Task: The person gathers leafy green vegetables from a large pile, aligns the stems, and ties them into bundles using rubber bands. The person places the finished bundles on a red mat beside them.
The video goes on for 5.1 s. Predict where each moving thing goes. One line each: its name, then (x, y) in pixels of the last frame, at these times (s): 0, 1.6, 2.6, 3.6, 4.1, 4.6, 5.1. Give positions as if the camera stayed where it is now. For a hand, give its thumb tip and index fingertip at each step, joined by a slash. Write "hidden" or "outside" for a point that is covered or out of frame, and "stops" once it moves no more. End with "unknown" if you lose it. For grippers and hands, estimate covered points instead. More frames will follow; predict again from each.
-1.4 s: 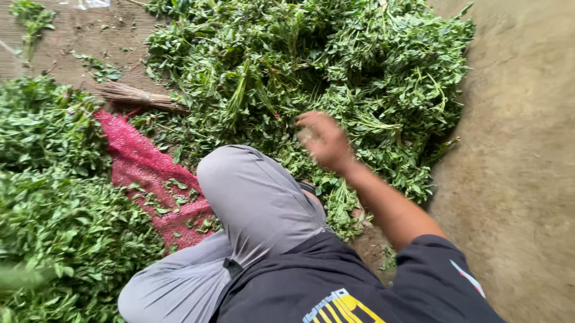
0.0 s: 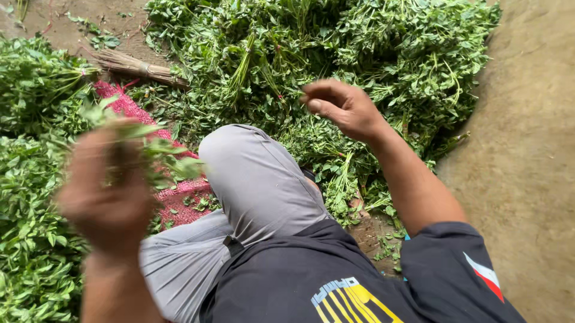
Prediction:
bundle of leafy greens: (144, 148) (38, 252) (118, 211) (78, 173) (235, 68) (297, 125) (122, 107)
small bunch of leafy greens: hidden (290, 83) (345, 178) (453, 85) (433, 115) hidden hidden
left hand: (130, 141)/(129, 119) outside (55, 234)/(63, 217) (8, 194)/(25, 182) (184, 19)/(191, 20) (282, 67)/(279, 47) (38, 98)/(57, 83)
right hand: (323, 117)/(318, 102) (336, 92)/(336, 80) (372, 151)/(376, 151) (486, 64)/(477, 74) (479, 64)/(486, 75) (262, 45)/(281, 35) (283, 95)/(274, 98)

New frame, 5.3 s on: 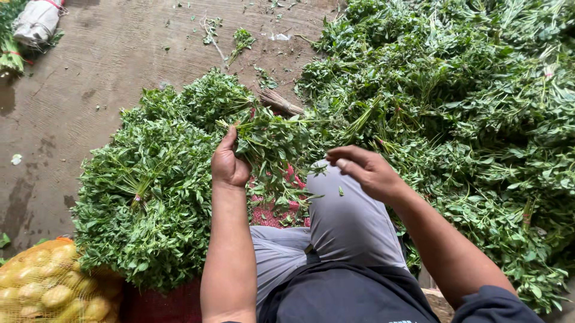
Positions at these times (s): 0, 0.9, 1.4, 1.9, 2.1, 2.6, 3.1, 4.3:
bundle of leafy greens: (268, 144) (247, 148) (225, 150) (266, 154) (259, 158) (250, 175) (240, 177) (292, 191)
red-banded bunch of greens: hidden hidden hidden hidden (445, 166) (454, 173) (515, 144) hidden
left hand: (230, 128)/(241, 120) (214, 133)/(214, 122) (220, 128)/(220, 121) (233, 125)/(240, 121) (231, 135)/(237, 130) (226, 158)/(230, 156) (218, 147)/(221, 147) (297, 154)/(297, 152)
right hand: (340, 166)/(330, 157) (315, 159)/(317, 152) (369, 209)/(360, 192) (454, 148)/(472, 143) (452, 180)/(459, 177) (483, 160)/(474, 147) (506, 148)/(516, 143) (321, 159)/(315, 150)

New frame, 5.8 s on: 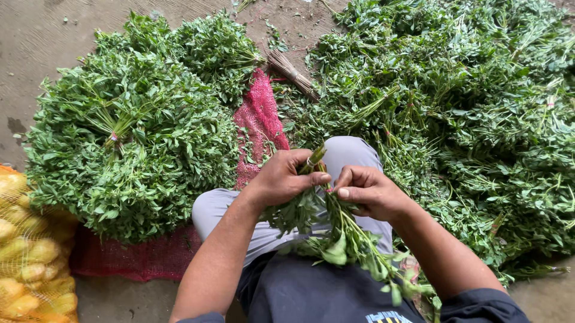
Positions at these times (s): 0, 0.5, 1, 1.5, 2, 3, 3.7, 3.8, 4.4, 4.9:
bundle of leafy greens: (310, 205) (283, 197) (316, 202) (291, 188) (288, 200) (262, 191) (266, 191) (266, 194) (273, 198) (267, 203)
left hand: (326, 177)/(322, 174) (284, 155)/(282, 153) (326, 168)/(330, 156) (289, 140)/(285, 128) (287, 171)/(292, 160) (270, 148)/(267, 146) (256, 151)/(263, 140) (259, 154)/(265, 141) (280, 176)/(271, 150) (281, 180)/(277, 149)
right hand: (342, 188)/(340, 192) (414, 169)/(406, 169) (340, 170)/(337, 174) (330, 173)/(326, 150) (319, 187)/(303, 178) (289, 178)/(291, 155) (269, 157)/(270, 150) (269, 159)/(270, 152) (279, 169)/(277, 162) (283, 165)/(284, 161)

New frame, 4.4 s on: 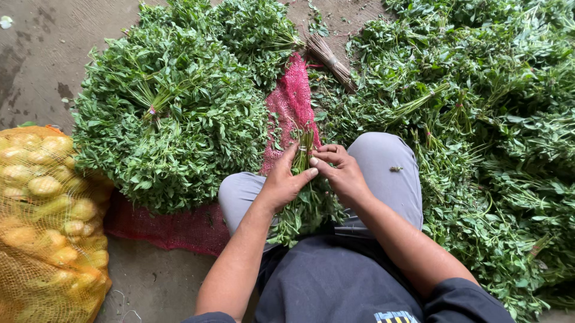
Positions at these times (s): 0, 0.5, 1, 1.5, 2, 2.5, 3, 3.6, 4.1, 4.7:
bundle of leafy greens: (304, 193) (298, 199) (298, 201) (295, 199) (299, 201) (304, 204) (300, 197) (296, 200) (295, 205) (286, 196)
left hand: (314, 171)/(308, 142) (315, 175)/(314, 143) (314, 172)/(316, 159) (306, 172)/(309, 160) (311, 174)/(314, 158) (310, 174)/(312, 153) (303, 183)/(308, 163) (302, 178)/(305, 168) (303, 177)/(305, 168) (285, 171)/(289, 159)
right hand: (314, 163)/(311, 156) (319, 160)/(321, 156) (337, 160)/(336, 159) (316, 164)/(317, 157) (316, 162)/(320, 156) (318, 165)/(324, 162) (331, 163)/(332, 158) (331, 127)/(328, 97) (301, 144)/(296, 108) (332, 157)/(323, 146)

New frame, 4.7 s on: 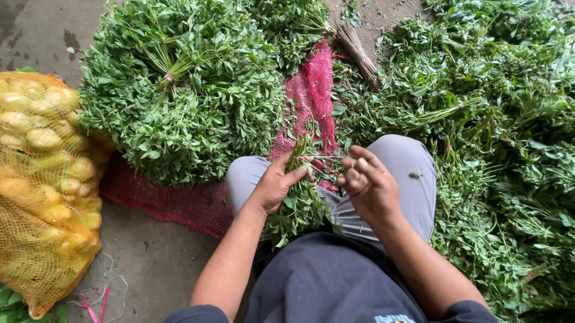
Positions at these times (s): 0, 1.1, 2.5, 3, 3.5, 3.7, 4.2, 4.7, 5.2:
bundle of leafy greens: (298, 193) (247, 191) (249, 207) (275, 152) (393, 42) outside stops
bundle of leafy greens: hidden hidden hidden hidden hidden hidden (537, 219) outside outside
left hand: (306, 169)/(310, 157) (303, 176)/(307, 163) (295, 207)/(297, 175) (303, 183)/(314, 163) (325, 77)/(325, 54) (358, 109)/(369, 83) (366, 148)/(372, 129) (346, 156)/(348, 140) (396, 160)/(408, 142)
right hand: (359, 164)/(350, 150) (335, 207)/(334, 164) (323, 203)/(320, 192) (322, 187)/(327, 183) (555, 235)/(559, 224) outside (550, 258)/(555, 252) outside outside

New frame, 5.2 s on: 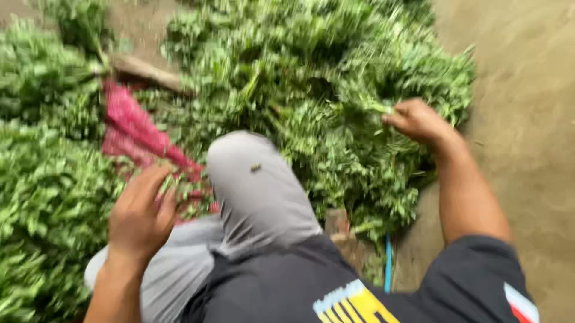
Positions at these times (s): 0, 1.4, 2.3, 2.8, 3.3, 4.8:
bundle of leafy greens: (359, 106) (264, 141) (247, 101) (244, 115) (243, 122) (216, 129)
red-banded bunch of greens: hidden (294, 144) (276, 102) (271, 118) (266, 121) (294, 119)
left hand: (177, 188)/(172, 167) (278, 117)/(277, 110) (255, 76)/(255, 71) (253, 89)/(253, 82) (255, 92)/(255, 85) (196, 74)/(203, 98)
right hand: (383, 122)/(390, 124) (294, 115)/(292, 103) (295, 114)/(295, 108) (288, 111)/(288, 113) (279, 116)/(278, 115) (299, 98)/(288, 90)

